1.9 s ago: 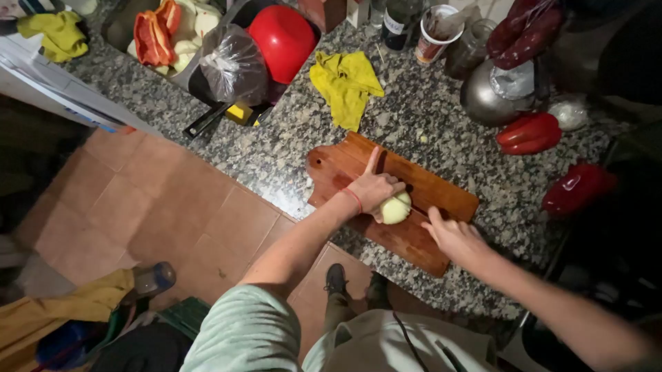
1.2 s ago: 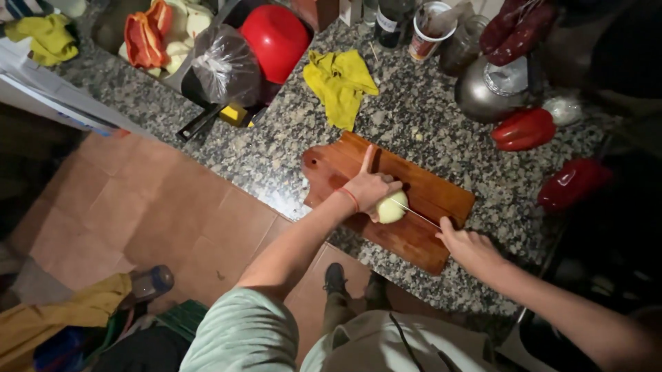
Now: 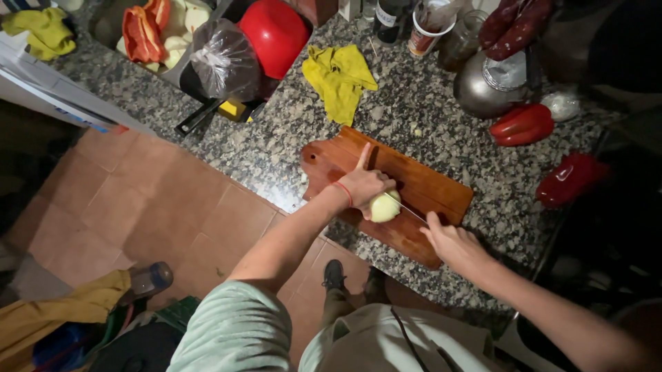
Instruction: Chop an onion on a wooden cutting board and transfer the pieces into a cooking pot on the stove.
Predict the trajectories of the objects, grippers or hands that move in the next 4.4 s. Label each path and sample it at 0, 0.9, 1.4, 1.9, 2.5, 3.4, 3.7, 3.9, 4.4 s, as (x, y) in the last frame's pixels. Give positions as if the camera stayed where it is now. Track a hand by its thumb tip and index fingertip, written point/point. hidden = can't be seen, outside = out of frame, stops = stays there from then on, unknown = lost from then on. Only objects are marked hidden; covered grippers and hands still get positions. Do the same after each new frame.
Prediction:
kitchen knife: (413, 212) (403, 205) (405, 203) (410, 206) (413, 210) (407, 205) (410, 203) (410, 205) (400, 196)
right hand: (429, 233)/(435, 229) (411, 216)/(419, 215) (412, 218)/(422, 211) (424, 225)/(431, 216) (426, 231)/(436, 226) (420, 222)/(426, 212) (419, 221)/(431, 218) (423, 224)/(432, 219) (405, 207)/(417, 203)

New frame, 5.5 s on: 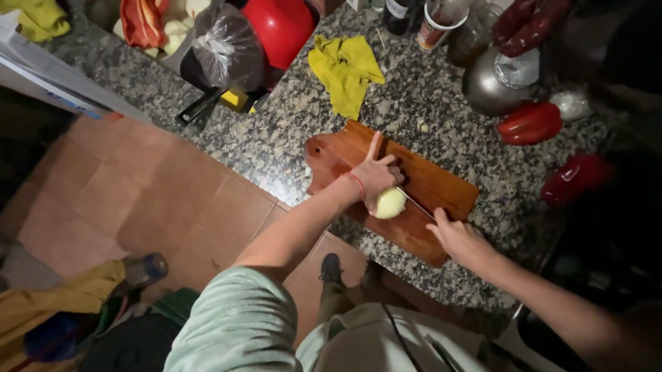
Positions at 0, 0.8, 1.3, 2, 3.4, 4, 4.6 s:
peeled white onion: (389, 203) (387, 200) (386, 202) (384, 201) (392, 194) (397, 192) (412, 197)
kitchen knife: (418, 205) (418, 197) (411, 196) (402, 192) (443, 200) (433, 186) (424, 186)
left hand: (368, 212)/(392, 182) (365, 212)/(393, 180) (364, 214)/(391, 183) (362, 213)/(384, 188) (402, 212)/(375, 177) (408, 207)/(391, 178) (425, 209)/(407, 184)
right hand: (431, 229)/(442, 225) (432, 218)/(441, 214) (419, 211)/(428, 205) (406, 204)/(418, 195) (457, 239)/(466, 234) (451, 221)/(460, 217) (450, 213)/(462, 210)

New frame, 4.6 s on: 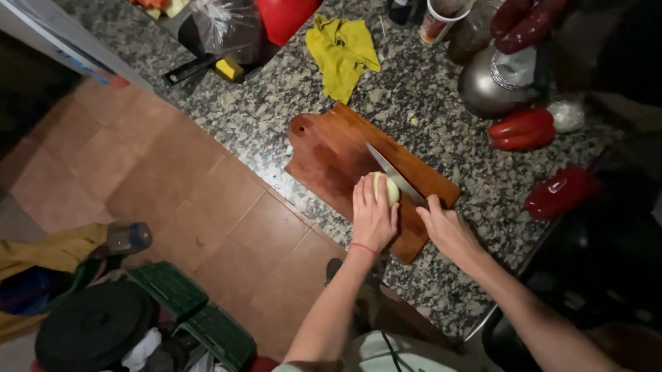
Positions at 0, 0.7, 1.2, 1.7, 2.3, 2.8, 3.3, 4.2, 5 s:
kitchen knife: (400, 181) (406, 191) (404, 186) (395, 180) (409, 199) (404, 190) (395, 184) (407, 193) (409, 200)
right hand: (421, 211)/(434, 209) (423, 217)/(435, 214) (426, 218)/(439, 216) (417, 209)/(429, 207) (428, 225)/(442, 223) (427, 222)/(440, 223) (418, 217)/(430, 215) (429, 227)/(443, 227) (428, 232)/(441, 230)

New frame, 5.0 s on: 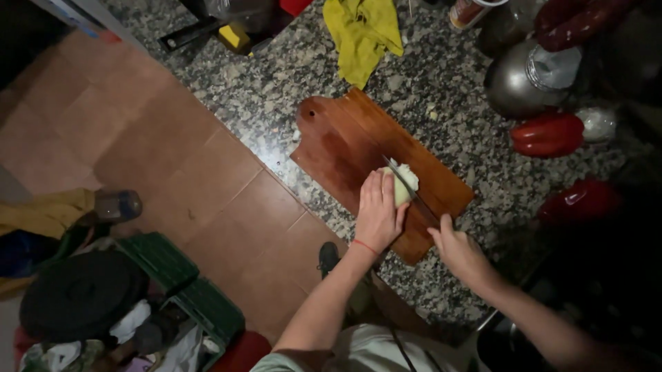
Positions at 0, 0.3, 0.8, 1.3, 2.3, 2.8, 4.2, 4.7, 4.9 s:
kitchen knife: (416, 197) (415, 185) (407, 183) (400, 183) (411, 189) (400, 183) (393, 172) (419, 203) (423, 195)
right hand: (431, 233)/(445, 231) (433, 224)/(448, 225) (423, 215)/(437, 214) (418, 219)/(433, 217) (428, 224)/(442, 225) (417, 217)/(430, 217) (414, 194)/(424, 187) (446, 240)/(457, 228) (444, 240)/(457, 234)

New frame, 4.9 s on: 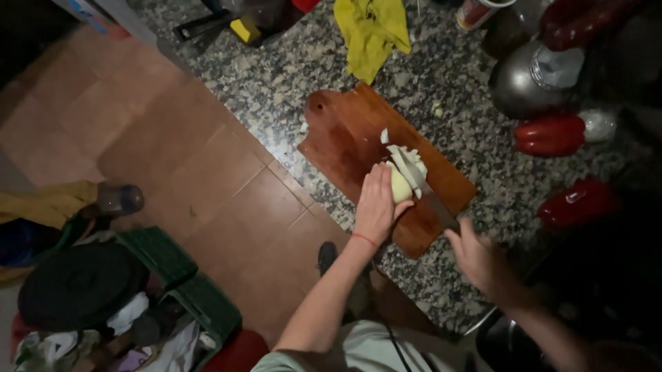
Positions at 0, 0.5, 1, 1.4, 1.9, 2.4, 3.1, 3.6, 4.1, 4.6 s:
kitchen knife: (427, 192) (413, 188) (403, 178) (405, 186) (416, 205) (414, 193) (406, 183) (410, 199) (407, 189) (415, 194)
left hand: (411, 202)/(386, 165) (405, 202)/(388, 170) (406, 201)/(388, 172) (406, 203)/(389, 172) (404, 198)/(386, 166) (407, 204)/(390, 173) stops
right hand: (447, 237)/(460, 231) (427, 225)/(441, 225) (423, 209)/(433, 210) (422, 221)/(434, 221) (429, 233)/(442, 233) (430, 231)/(444, 233) (418, 216)/(432, 218) (422, 230)/(435, 227) (425, 225)/(438, 223) (437, 237)/(446, 223)

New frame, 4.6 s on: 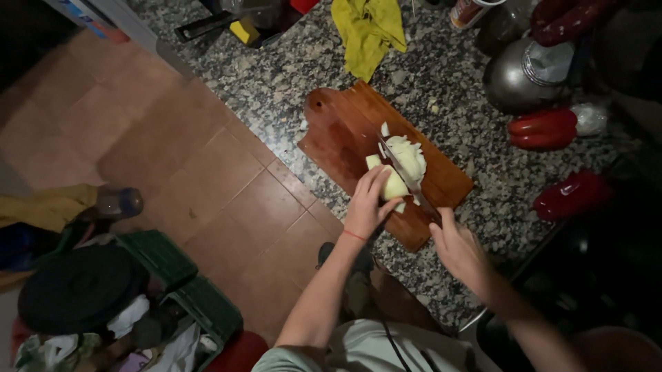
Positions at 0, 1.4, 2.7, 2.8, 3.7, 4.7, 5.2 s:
kitchen knife: (412, 185) (404, 179) (407, 188) (399, 176) (403, 189) (404, 189) (399, 180)
right hand: (434, 226)/(443, 212) (419, 217)/(432, 220) (421, 225)/(433, 226) (411, 211)/(423, 211) (415, 225)/(428, 225) (420, 228)/(433, 232) (412, 214)/(425, 210)

